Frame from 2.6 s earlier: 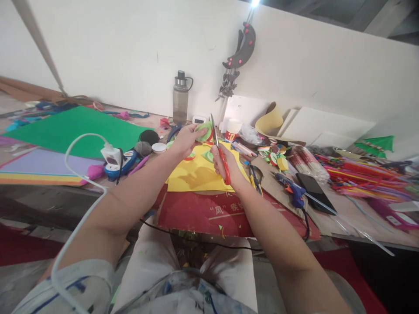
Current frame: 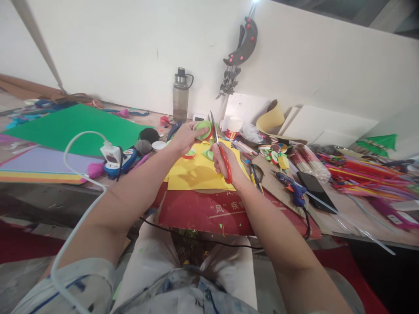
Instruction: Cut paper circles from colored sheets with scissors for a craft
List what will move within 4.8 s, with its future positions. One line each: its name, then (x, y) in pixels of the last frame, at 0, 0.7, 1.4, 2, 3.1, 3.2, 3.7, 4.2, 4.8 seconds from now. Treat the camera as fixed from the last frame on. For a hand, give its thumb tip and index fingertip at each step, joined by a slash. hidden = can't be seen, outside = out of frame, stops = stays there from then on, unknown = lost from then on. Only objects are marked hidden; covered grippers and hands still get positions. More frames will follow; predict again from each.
left hand: (214, 131)/(205, 131) (212, 125)/(206, 127) (214, 127)/(206, 129) (211, 127)/(203, 128) (211, 127)/(203, 126) (211, 128)/(203, 127) (212, 131)/(205, 130) (211, 130)/(203, 128) (209, 123)/(200, 127)
right hand: (211, 141)/(211, 152) (210, 144)/(211, 154) (209, 144)/(213, 155) (207, 145)/(212, 155) (207, 145)/(210, 156) (207, 145)/(211, 156) (207, 146)/(214, 156) (205, 147)/(214, 157) (203, 147)/(213, 157)

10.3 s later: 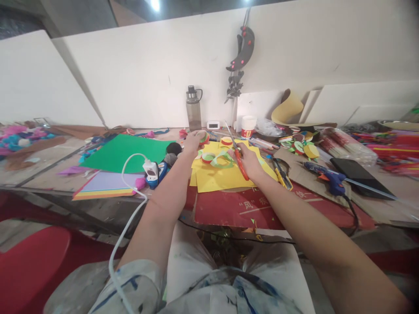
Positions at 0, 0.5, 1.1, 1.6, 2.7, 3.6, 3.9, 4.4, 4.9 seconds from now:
red-handled scissors: (236, 153) (236, 153) (240, 150) (239, 148) (238, 149) (246, 142) (250, 140) (247, 142) (248, 143)
red cap with small green paper circle: (203, 137) (200, 136) (211, 133) (220, 136) (221, 135) (228, 137) (234, 137) (227, 135) (205, 133)
left hand: (205, 132)/(205, 133) (202, 134)/(199, 133) (216, 131)/(213, 129) (226, 136)/(223, 131) (229, 133)/(224, 131) (233, 134)/(230, 133) (239, 145)/(238, 131) (235, 142)/(224, 131) (214, 138)/(204, 128)
right hand: (227, 149)/(231, 150) (226, 150)/(231, 149) (229, 147)/(233, 146) (227, 147)/(233, 153) (227, 148)/(229, 153) (236, 136)/(241, 148) (240, 135)/(243, 145) (238, 137)/(239, 147) (237, 139)/(241, 147)

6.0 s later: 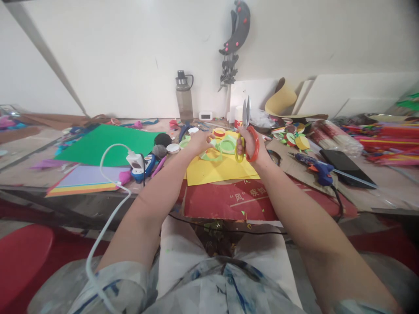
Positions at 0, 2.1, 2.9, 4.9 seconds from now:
red-handled scissors: (247, 129) (250, 124) (234, 134) hidden
long light green paper piece with cap: (227, 146) (194, 110) (212, 109) (216, 113)
left hand: (212, 146)/(214, 141) (192, 115)/(189, 112) (213, 116)/(206, 104) (218, 120)/(212, 109)
right hand: (237, 124)/(240, 133) (239, 120)/(242, 128) (220, 136)/(226, 140) unknown

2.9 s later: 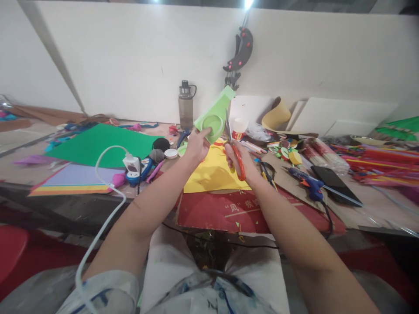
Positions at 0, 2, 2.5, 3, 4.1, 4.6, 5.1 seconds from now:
left hand: (214, 126)/(208, 114) (219, 130)/(214, 119) (219, 131)/(214, 118) (220, 130)/(215, 118) (223, 133)/(217, 125) (222, 133)/(216, 124) (219, 132)/(215, 121)

